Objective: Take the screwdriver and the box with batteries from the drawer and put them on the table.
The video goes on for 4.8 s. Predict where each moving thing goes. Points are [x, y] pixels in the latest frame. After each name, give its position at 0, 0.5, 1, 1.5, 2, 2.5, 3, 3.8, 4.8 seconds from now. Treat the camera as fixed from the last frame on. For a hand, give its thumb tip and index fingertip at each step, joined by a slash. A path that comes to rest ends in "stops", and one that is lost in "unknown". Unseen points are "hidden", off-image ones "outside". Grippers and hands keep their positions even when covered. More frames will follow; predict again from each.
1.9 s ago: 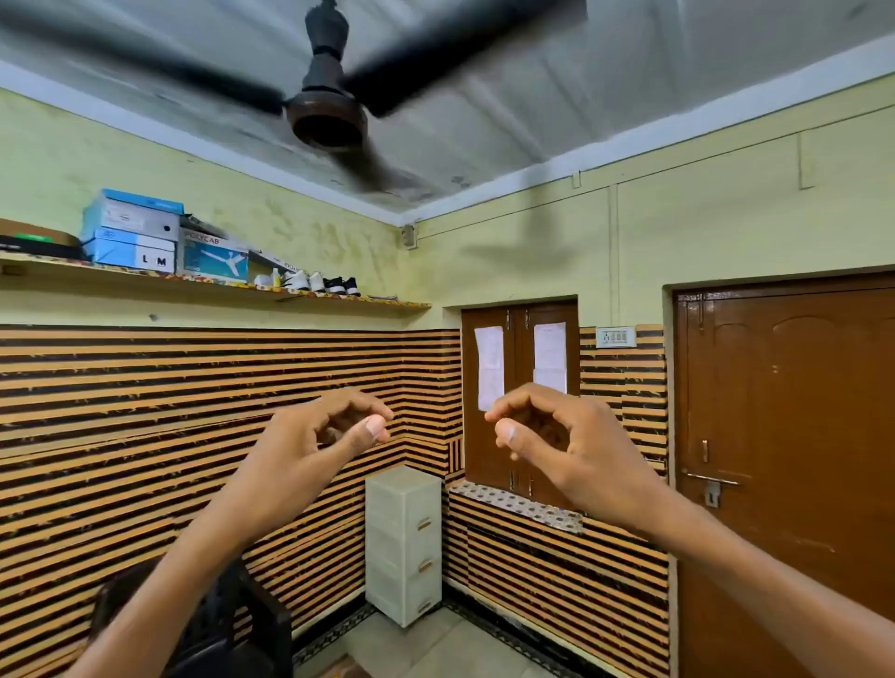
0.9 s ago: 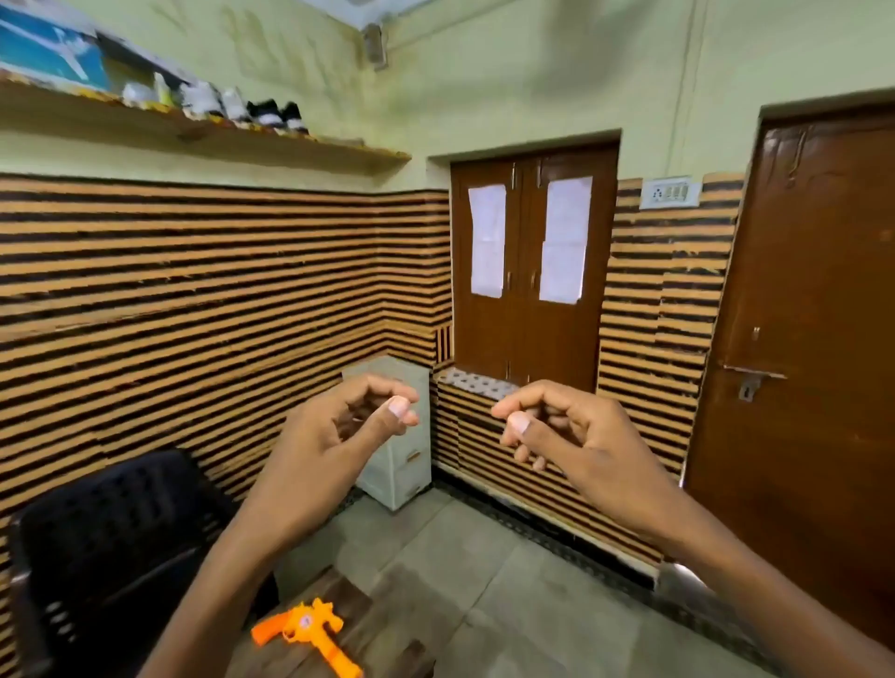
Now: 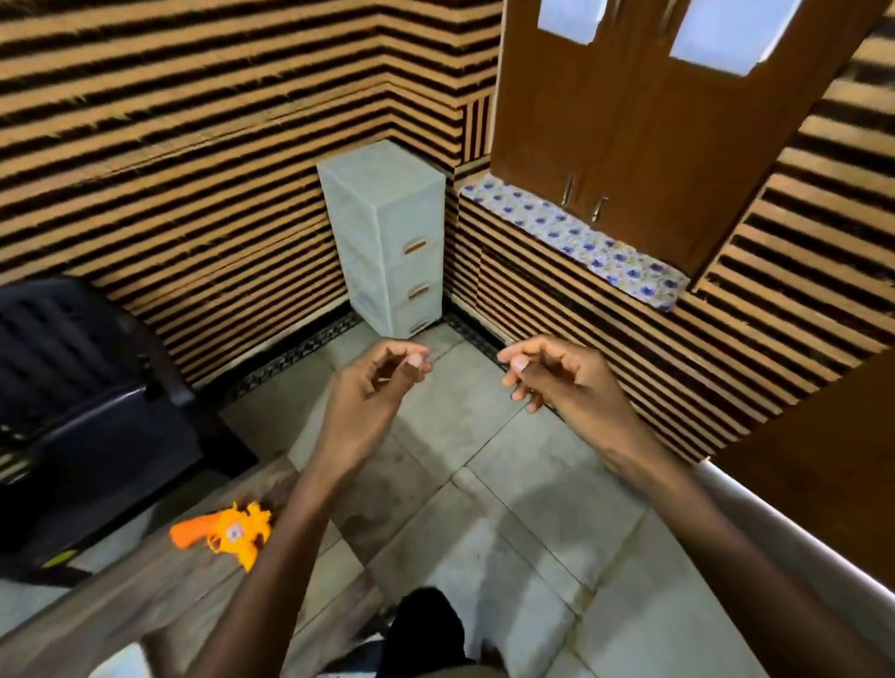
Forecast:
ribbed drawer flap with orange handle: [414, 228] [414, 228] [414, 228] [414, 228] [418, 231] [428, 233] [428, 213] [414, 200] [416, 203]
left hand: [423, 356]/[433, 354] [423, 221]/[428, 222] [415, 178]/[418, 178] [401, 212]/[394, 201] [395, 222]/[395, 213] [395, 219]/[391, 205] [391, 208]/[391, 193] [404, 208]/[393, 197] [405, 248]/[405, 245]
right hand: [517, 361]/[502, 357] [472, 227]/[466, 227] [449, 184]/[446, 188] [425, 251]/[419, 245] [432, 253]/[418, 242] [446, 254]/[441, 250] [449, 233]/[443, 231] [420, 196]/[429, 199] [406, 237]/[412, 242]

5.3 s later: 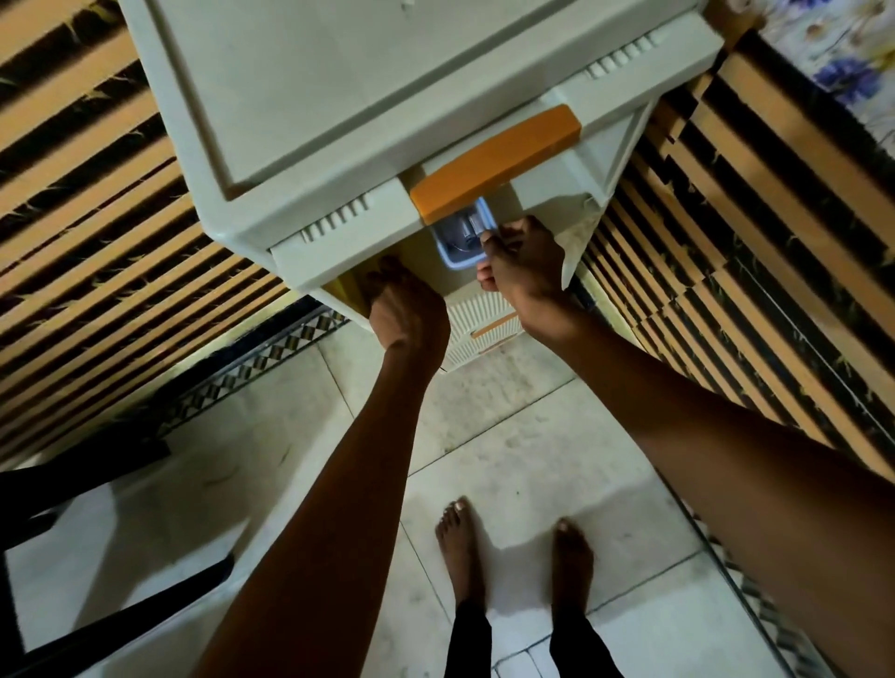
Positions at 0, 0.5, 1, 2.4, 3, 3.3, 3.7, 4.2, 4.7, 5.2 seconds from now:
yellow screwdriver: hidden [443, 315] [380, 150] [332, 13] [323, 9] stops
small blue box with batteries: [464, 235] [532, 289] [743, 98] outside stops
ribbed drawer flap with orange handle: [492, 165] [492, 165] [492, 165] [492, 165] [449, 161] [548, 201] [576, 270] [498, 227] [503, 223] [505, 214]
left hand: [405, 278]/[381, 261] [450, 361]/[461, 367] [370, 315]/[412, 321] [320, 45]/[324, 109] [291, 246]/[319, 149] [283, 248]/[316, 160] [339, 272]/[313, 145] [358, 279]/[312, 174] [326, 242]/[306, 158] [346, 258]/[304, 156]
right hand: [485, 234]/[493, 238] [568, 307]/[576, 309] [891, 149]/outside outside [547, 208]/[486, 161] [600, 332]/[554, 276] [672, 495]/[616, 415] [532, 352]/[494, 274] [567, 271]/[563, 238] [520, 251]/[540, 211]

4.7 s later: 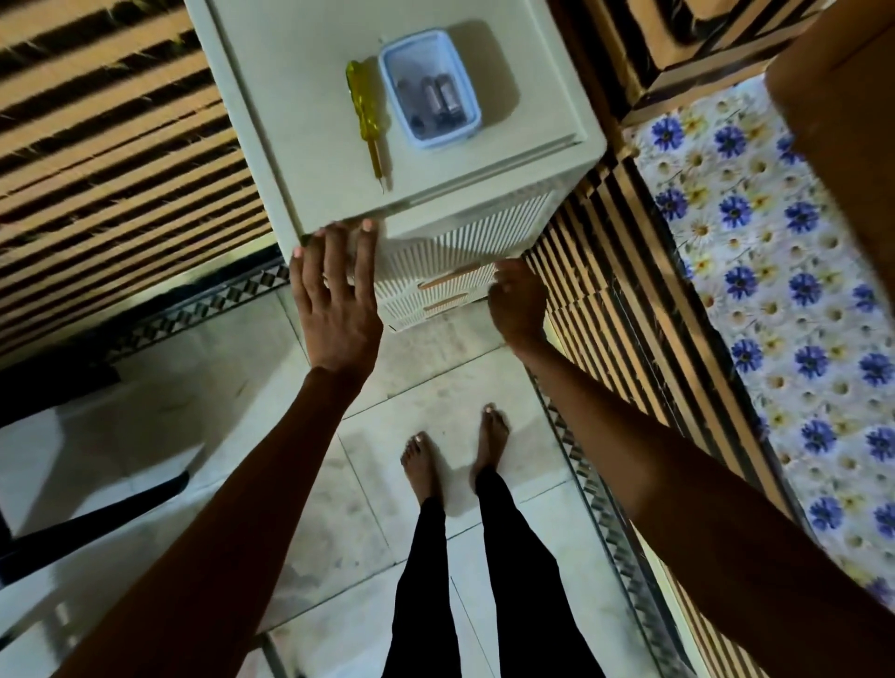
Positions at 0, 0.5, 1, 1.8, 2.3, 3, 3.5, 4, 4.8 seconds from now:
yellow screwdriver: [368, 120] [368, 120] [368, 120] [368, 120] [366, 115] [343, 468] outside outside outside
small blue box with batteries: [429, 89] [429, 89] [429, 89] [429, 89] [425, 90] [480, 425] outside outside outside
left hand: [351, 269]/[351, 225] [355, 271]/[352, 227] [365, 299]/[354, 222] [360, 134]/[350, 152] [354, 149]/[370, 168] [350, 548]/[371, 555] outside outside outside
right hand: [499, 288]/[500, 264] [470, 271]/[488, 241] [514, 264]/[508, 250] [475, 96]/[485, 107] [459, 112]/[472, 111] [529, 448]/[539, 442] outside outside outside

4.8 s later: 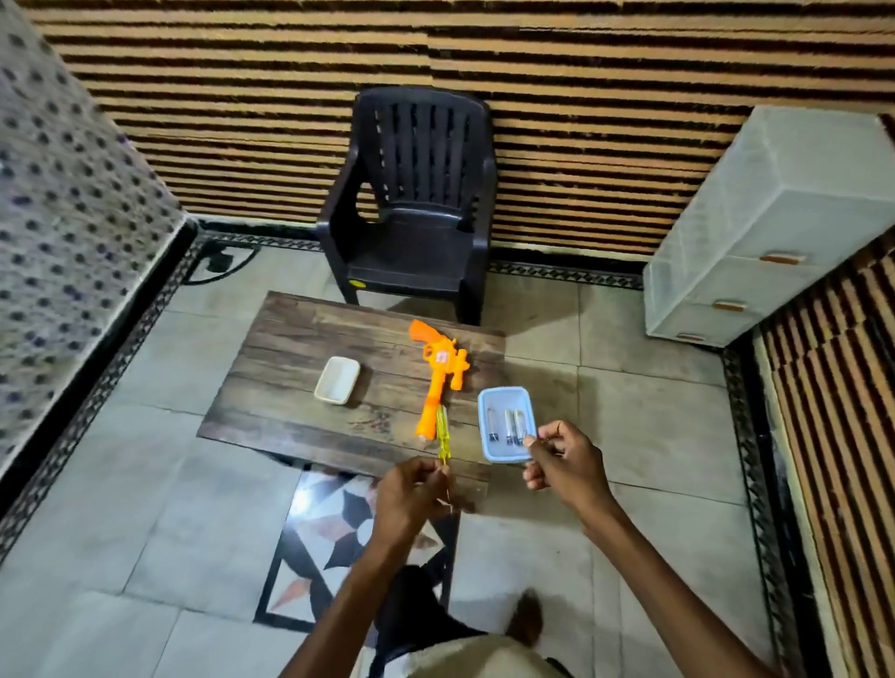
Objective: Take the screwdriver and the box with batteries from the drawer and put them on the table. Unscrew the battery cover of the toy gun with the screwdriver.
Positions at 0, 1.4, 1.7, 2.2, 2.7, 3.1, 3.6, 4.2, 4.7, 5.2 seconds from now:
yellow screwdriver: [443, 443] [248, 352] [266, 370] [277, 365] stops
small blue box with batteries: [506, 425] [284, 353] [293, 367] stops
left hand: [445, 471]/[450, 482] [241, 366]/[238, 367] [260, 384]/[262, 379] [269, 384]/[266, 378] [271, 384]/[267, 380] [252, 362]/[251, 360] [256, 345]/[261, 350] [500, 455]/[501, 464] [690, 355]/[701, 368] [741, 233]/[750, 240]
right hand: [528, 441]/[537, 444] [293, 365]/[297, 365] [300, 378]/[303, 377] [304, 383]/[305, 382] [302, 382]/[302, 378] [284, 354]/[284, 349] [302, 350]/[303, 349] [562, 526]/[550, 511] [763, 401]/[748, 392] [805, 238]/[789, 239]

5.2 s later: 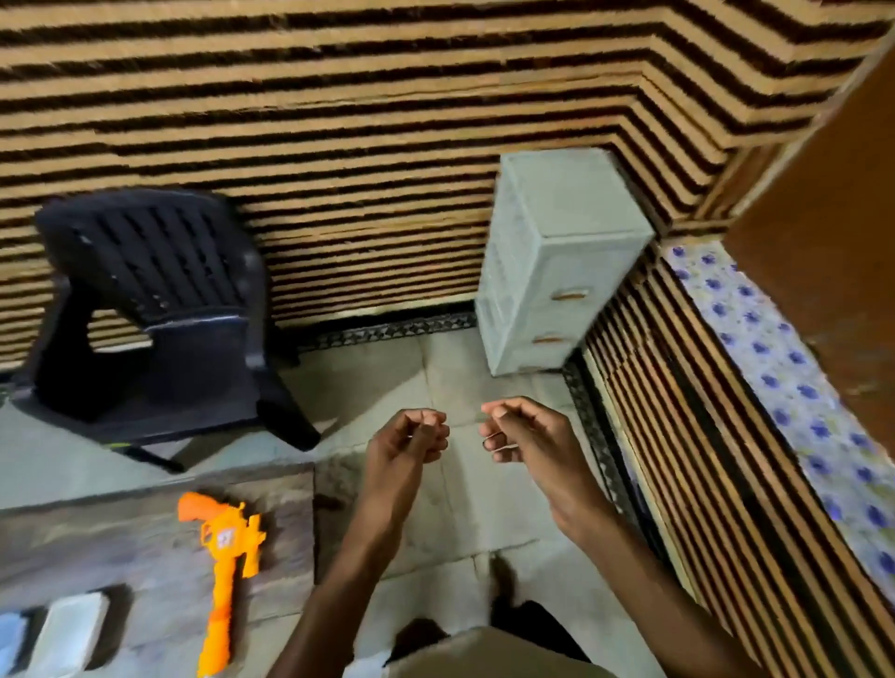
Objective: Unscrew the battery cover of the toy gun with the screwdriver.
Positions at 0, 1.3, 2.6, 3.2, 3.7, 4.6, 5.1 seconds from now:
left hand: [428, 419]/[444, 420] [120, 276]/[130, 280] outside outside outside [113, 677]/outside [109, 594]/[105, 596]
right hand: [496, 413]/[483, 413] [163, 242]/[162, 253] outside outside outside outside [67, 596]/[80, 597]

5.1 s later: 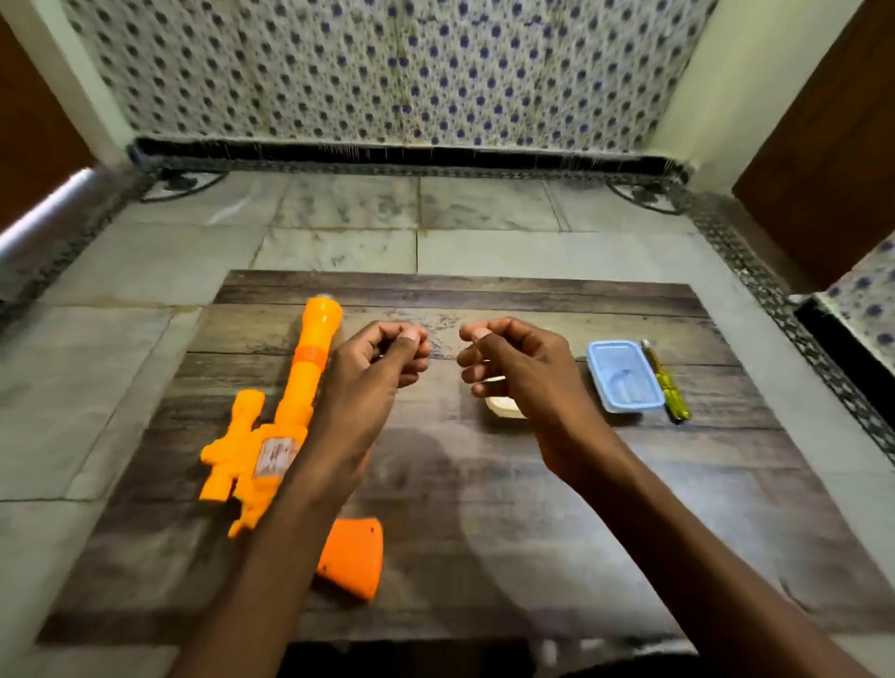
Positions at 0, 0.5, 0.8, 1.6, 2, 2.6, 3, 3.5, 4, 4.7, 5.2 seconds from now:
yellow screwdriver: [666, 383] [666, 383] [666, 383] [666, 383] [666, 383] [666, 383] [666, 383] [661, 378] [659, 376] [401, 476] [410, 526]
orange toy gun: [275, 450] [275, 450] [275, 450] [275, 450] [279, 450] [337, 434] [349, 425] [340, 420] [344, 426] [339, 428] [324, 422]
left hand: [411, 333]/[427, 342] [438, 501]/[458, 513] [489, 551]/[510, 560] [273, 522]/[287, 517] [225, 515]/[221, 505] [361, 497]/[349, 479] [379, 483]/[355, 467] [366, 479]/[340, 465] [374, 484]/[341, 472] [356, 485]/[333, 470] [335, 482]/[311, 462]
right hand: [476, 331]/[461, 336] [620, 495]/[590, 491] [673, 571]/[642, 564] [438, 511]/[427, 514] [328, 593]/[353, 511] [385, 587]/[408, 498] [659, 430]/[652, 427] [668, 414]/[677, 423] [683, 430]/[700, 425] [438, 534]/[414, 500] [414, 532]/[422, 536]

